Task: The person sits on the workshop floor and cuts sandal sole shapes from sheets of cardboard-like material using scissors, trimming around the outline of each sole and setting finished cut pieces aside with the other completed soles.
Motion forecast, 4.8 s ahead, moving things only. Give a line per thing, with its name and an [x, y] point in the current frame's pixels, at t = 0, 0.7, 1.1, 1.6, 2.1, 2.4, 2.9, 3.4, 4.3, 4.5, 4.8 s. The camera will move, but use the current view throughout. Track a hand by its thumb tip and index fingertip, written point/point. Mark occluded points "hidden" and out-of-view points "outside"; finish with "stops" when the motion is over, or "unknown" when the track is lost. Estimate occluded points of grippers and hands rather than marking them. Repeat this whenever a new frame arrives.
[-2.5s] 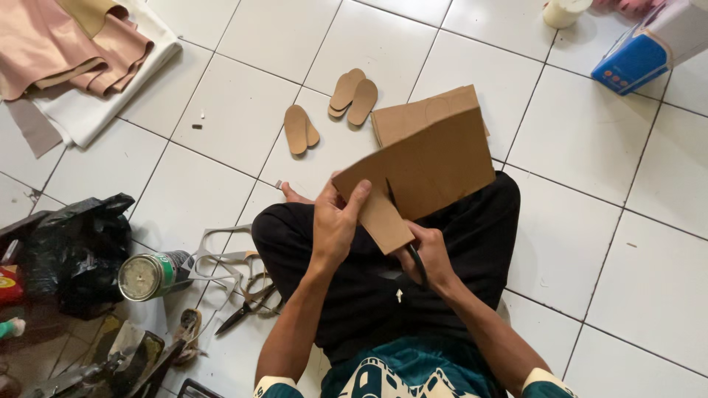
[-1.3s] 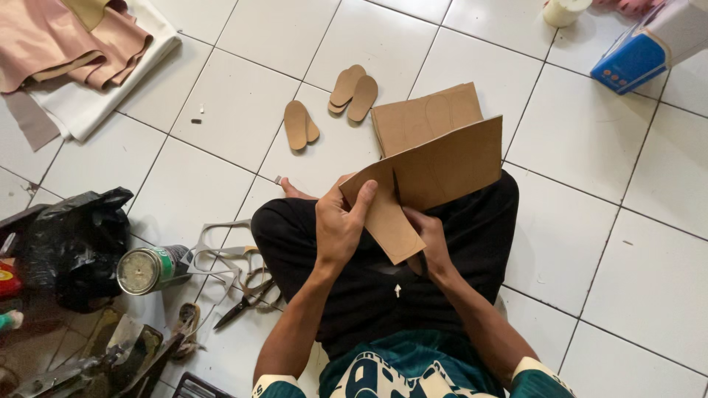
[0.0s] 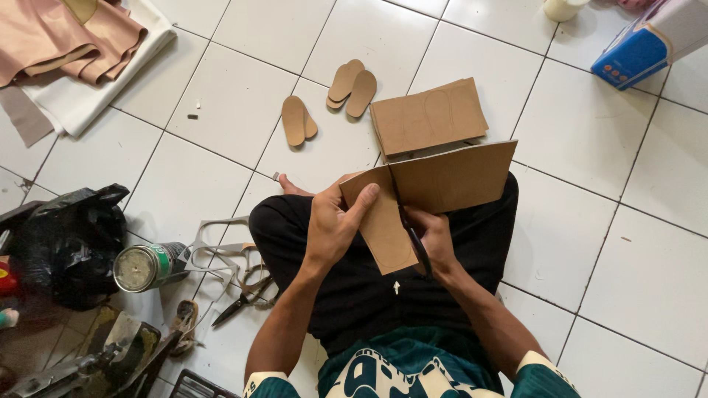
black scissors: [412, 232] [402, 230] [382, 219] [380, 213] [367, 200] [356, 192] [291, 136] [324, 112] [339, 120] [339, 125] [345, 132]
brown cardboard sole piece: [379, 223] [371, 230] [336, 227] [329, 217] [302, 198] [287, 189] [222, 110] [251, 84] [255, 91] [255, 96] [257, 98]
brown cardboard sheet with grey back: [451, 178] [441, 190] [425, 163] [420, 181] [400, 169] [381, 162] [297, 95] [345, 73] hidden hidden hidden
left hand: [376, 189]/[376, 178] [365, 192]/[369, 185] [340, 181]/[344, 173] [338, 179]/[343, 168] [317, 156]/[323, 148] [301, 151]/[308, 145] [254, 102]/[218, 74] [276, 60]/[244, 43] [287, 71]/[266, 41] [287, 78]/[269, 46] [288, 85]/[274, 52]
right hand: [389, 230]/[390, 215] [384, 225]/[384, 218] [363, 216]/[366, 207] [360, 213]/[364, 205] [350, 204]/[350, 196] [342, 196]/[342, 181] [264, 136]/[277, 145] [302, 104]/[314, 108] [311, 111]/[323, 116] [313, 119]/[321, 121] [318, 133]/[327, 135]

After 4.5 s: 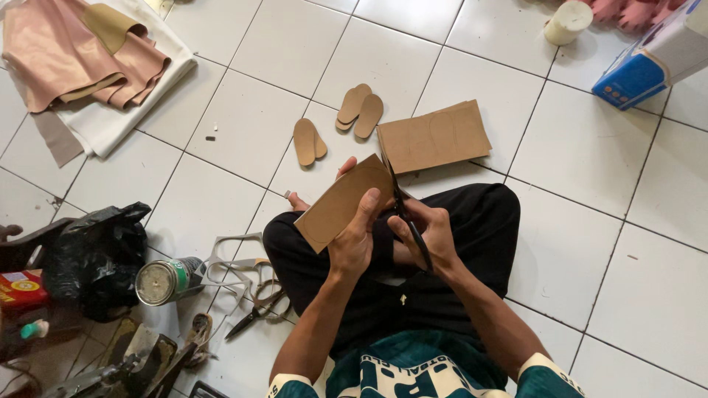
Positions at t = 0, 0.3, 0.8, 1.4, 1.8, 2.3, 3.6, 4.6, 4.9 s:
black scissors: [406, 219] [409, 223] [408, 226] [410, 231] [411, 232] [413, 232] [416, 238] [412, 232] [414, 232]
brown cardboard sole piece: [344, 202] [346, 205] [346, 198] [350, 202] [350, 200] [358, 198] [357, 198] [364, 193] [364, 192]
left hand: [372, 193]/[353, 161] [374, 199]/[357, 166] [370, 196]/[354, 177] [375, 200]/[365, 186] [375, 201]/[366, 188] [378, 198]/[379, 196] [376, 206]/[377, 205] [379, 203]/[370, 187] [379, 203]/[372, 188]
right hand: [389, 219]/[387, 210] [391, 228]/[392, 220] [392, 230]/[394, 224] [392, 231]/[392, 223] [393, 233]/[394, 228] [395, 233]/[392, 221] [399, 242]/[401, 238] [395, 234]/[396, 229] [396, 236]/[397, 227]

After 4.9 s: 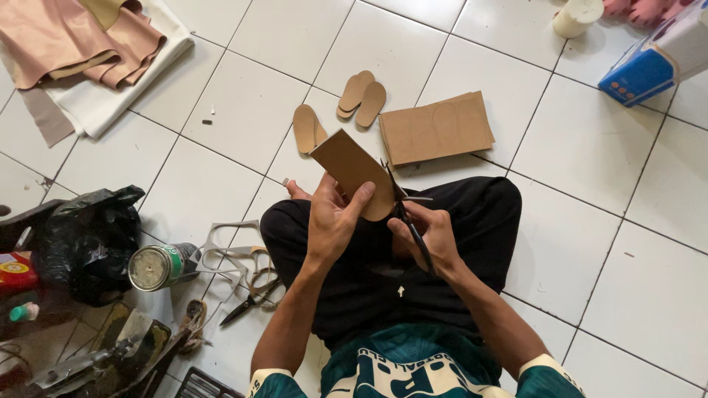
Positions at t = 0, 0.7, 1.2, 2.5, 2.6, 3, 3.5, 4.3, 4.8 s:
black scissors: [406, 218] [409, 220] [408, 226] [410, 229] [409, 226] [410, 227] [409, 229] [409, 232] [412, 234]
brown cardboard sole piece: [355, 174] [357, 174] [359, 180] [369, 189] [368, 189] [374, 204] [373, 207] [375, 209] [380, 223]
left hand: [370, 186]/[363, 170] [371, 186]/[365, 167] [364, 174]/[361, 155] [370, 178]/[367, 159] [365, 172]/[362, 153] [369, 183]/[366, 164] [369, 187]/[368, 170] [371, 190]/[369, 173] [372, 196]/[370, 176]
right hand: [387, 221]/[390, 213] [391, 225]/[394, 222] [393, 228]/[389, 198] [399, 230]/[399, 225] [398, 230]/[396, 224] [389, 228]/[386, 200] [383, 231]/[384, 197] [388, 230]/[387, 218] [386, 228]/[382, 206]

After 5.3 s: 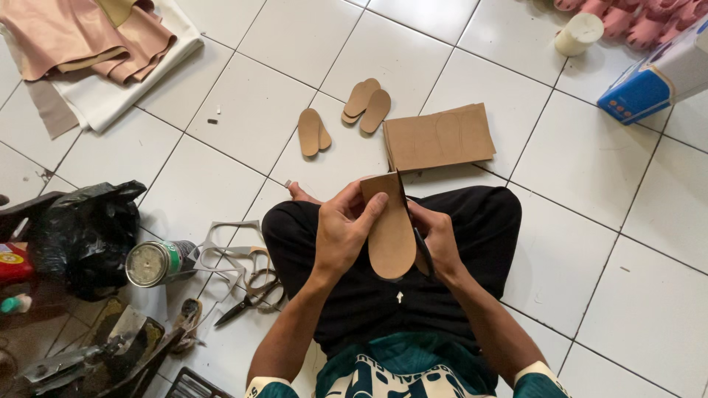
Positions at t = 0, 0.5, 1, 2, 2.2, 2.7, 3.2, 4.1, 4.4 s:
black scissors: [416, 231] [412, 228] [411, 226] [413, 228] [412, 227] [393, 206] [398, 211] [399, 218] [395, 216]
brown cardboard sole piece: [389, 226] [387, 230] [380, 233] [363, 228] [358, 221] [345, 193] [344, 199] [338, 197] [335, 188]
left hand: [383, 197]/[382, 179] [382, 201]/[386, 186] [382, 206]/[377, 168] [378, 204]/[377, 162] [364, 188]/[370, 153] [367, 182]/[351, 162] [371, 191]/[351, 164] [363, 193]/[355, 165] [353, 181]/[350, 156]
right hand: [390, 229]/[388, 207] [391, 223]/[387, 207] [394, 227]/[389, 207] [402, 233]/[394, 221] [399, 232]/[394, 221] [375, 201]/[375, 202] [380, 208]/[378, 200] [381, 217]/[379, 211] [379, 217]/[377, 213]

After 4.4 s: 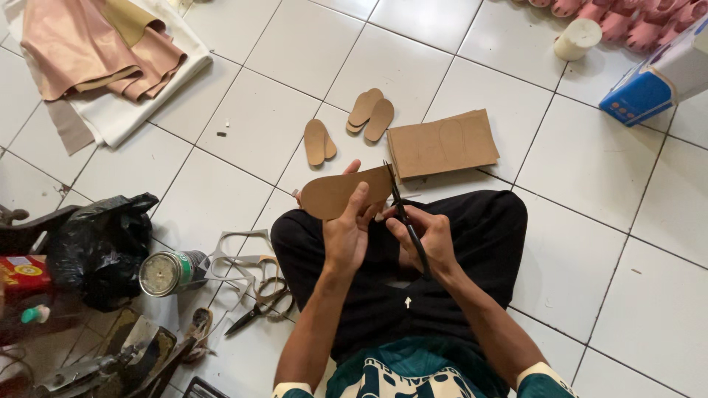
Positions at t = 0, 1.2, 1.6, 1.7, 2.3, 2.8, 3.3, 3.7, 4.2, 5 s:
brown cardboard sole piece: [345, 193] [348, 200] [347, 199] [346, 198] [344, 191] [338, 185] [345, 191] [346, 191] [343, 185] [343, 179]
left hand: [363, 186]/[359, 162] [376, 196]/[366, 176] [377, 195]/[370, 176] [376, 195]/[371, 176] [369, 190]/[362, 175] [365, 184]/[358, 176] [376, 194]/[372, 185] [374, 196]/[372, 189] [373, 197]/[370, 188] [370, 199]/[367, 192]
right hand: [389, 221]/[386, 217] [388, 220]/[388, 218] [389, 223]/[387, 218] [390, 224]/[386, 213] [385, 225]/[384, 214] [381, 224]/[380, 193] [383, 217]/[382, 196] [388, 224]/[382, 208] [388, 227]/[383, 207] [388, 236]/[387, 220]

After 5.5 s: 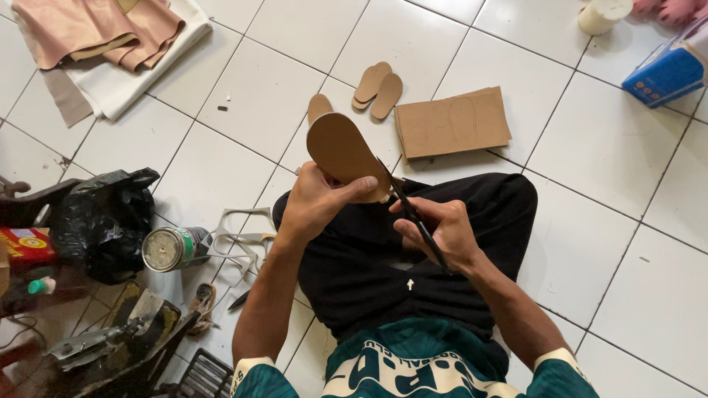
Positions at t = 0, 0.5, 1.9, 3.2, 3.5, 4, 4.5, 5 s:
black scissors: [410, 214] [413, 215] [421, 221] [434, 155] [422, 171] [416, 212] [417, 227] [416, 227]
brown cardboard sole piece: [346, 156] [346, 154] [334, 198] [393, 204] [387, 220] [379, 228] [379, 235] [375, 235]
left hand: [371, 183]/[368, 175] [372, 184]/[366, 174] [365, 205]/[353, 194] [380, 218]/[384, 195] [387, 202]/[386, 183] [367, 200]/[370, 188] [372, 213]/[376, 198] [374, 216]/[376, 200]
right hand: [395, 223]/[396, 211] [396, 223]/[398, 217] [410, 249]/[421, 208] [405, 180]/[413, 155] [398, 200]/[403, 169] [411, 227]/[418, 202] [409, 245]/[411, 218] [420, 246]/[416, 219]

